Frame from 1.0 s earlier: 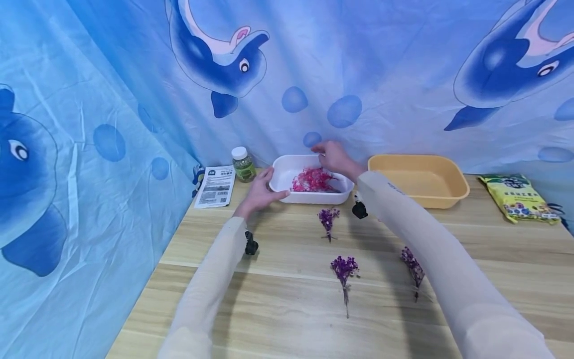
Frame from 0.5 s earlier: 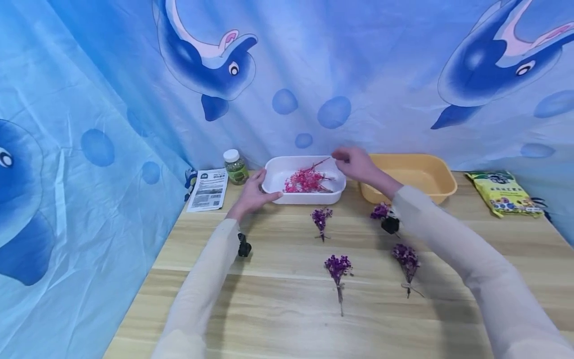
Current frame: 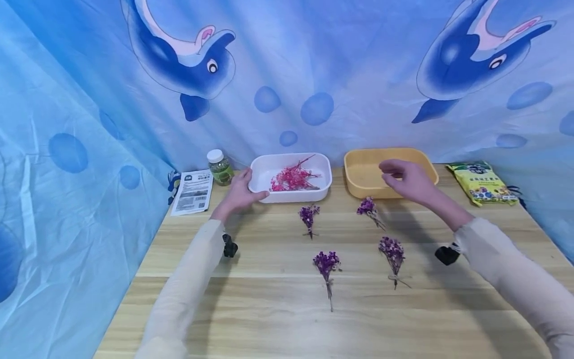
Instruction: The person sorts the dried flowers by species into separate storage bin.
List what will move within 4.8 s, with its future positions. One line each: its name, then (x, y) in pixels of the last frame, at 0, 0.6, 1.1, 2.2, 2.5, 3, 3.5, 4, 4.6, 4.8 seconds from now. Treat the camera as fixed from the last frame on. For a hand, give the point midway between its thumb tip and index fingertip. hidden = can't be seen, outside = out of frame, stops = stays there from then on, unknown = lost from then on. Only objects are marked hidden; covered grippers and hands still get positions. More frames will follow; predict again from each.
purple dried flower bunch: (309, 218) (309, 218) (309, 218) (310, 217) (310, 217) (313, 217) (308, 214) (313, 211) (335, 197) (341, 191)
left hand: (252, 180) (250, 179) (283, 208) (308, 215) (309, 216) (308, 217) (304, 214) (307, 211) (327, 195) (334, 188)
right hand: (378, 171) (431, 166) (434, 170) (425, 171) (425, 171) unknown

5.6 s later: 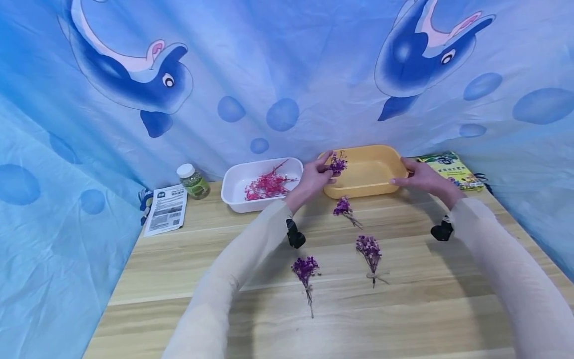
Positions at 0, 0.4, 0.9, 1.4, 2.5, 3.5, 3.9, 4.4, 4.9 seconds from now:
purple dried flower bunch: (336, 165) (343, 161) (354, 163) (363, 183) stops
left hand: (327, 160) (334, 156) (345, 159) (347, 156) (344, 211) (333, 215) (336, 215) (333, 211) (337, 204)

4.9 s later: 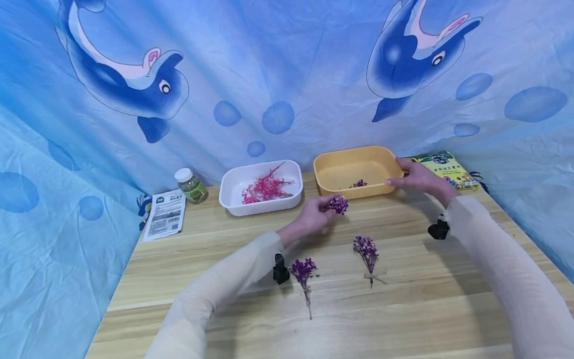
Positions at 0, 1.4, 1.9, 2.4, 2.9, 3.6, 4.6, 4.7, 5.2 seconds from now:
purple dried flower bunch: (336, 205) (341, 161) (345, 182) stops
purple dried flower bunch: (304, 277) (304, 277) (304, 277) (304, 277) (304, 277) (304, 274) (301, 270) (299, 267) (297, 255)
left hand: (332, 205) (337, 160) (334, 155) (331, 163) (298, 216) (303, 272) (297, 268) (296, 265) (297, 254)

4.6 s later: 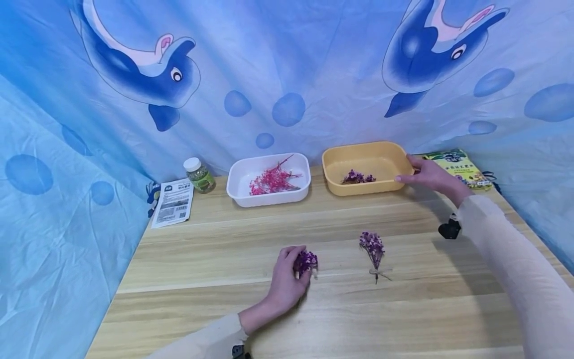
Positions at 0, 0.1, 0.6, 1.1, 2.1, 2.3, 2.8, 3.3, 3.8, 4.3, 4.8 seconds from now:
purple dried flower bunch: (307, 264) (305, 261) (304, 249) (305, 243) (326, 209) (331, 200) (339, 173) (347, 153) (350, 148) (357, 166) (357, 166)
left hand: (303, 262) (302, 259) (303, 248) (305, 242) (326, 209) (331, 199) (339, 172) (348, 151) (351, 145) (353, 148) (359, 197)

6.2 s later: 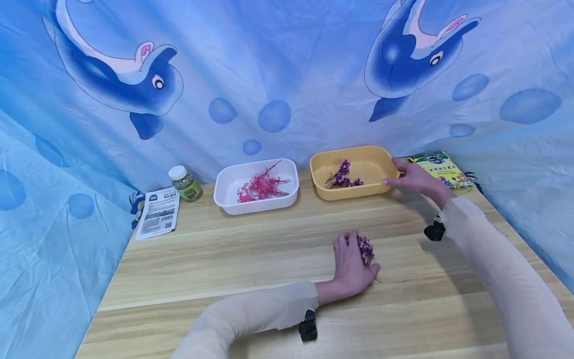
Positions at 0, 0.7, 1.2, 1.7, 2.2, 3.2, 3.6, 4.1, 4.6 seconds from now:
purple dried flower bunch with twine bow: (366, 251) (361, 247) (358, 239) (357, 223) (361, 195) (365, 156) (367, 157) (373, 159) (379, 176)
left hand: (366, 250) (359, 247) (357, 240) (355, 224) (359, 194) (361, 154) (364, 154) (364, 150) (362, 160)

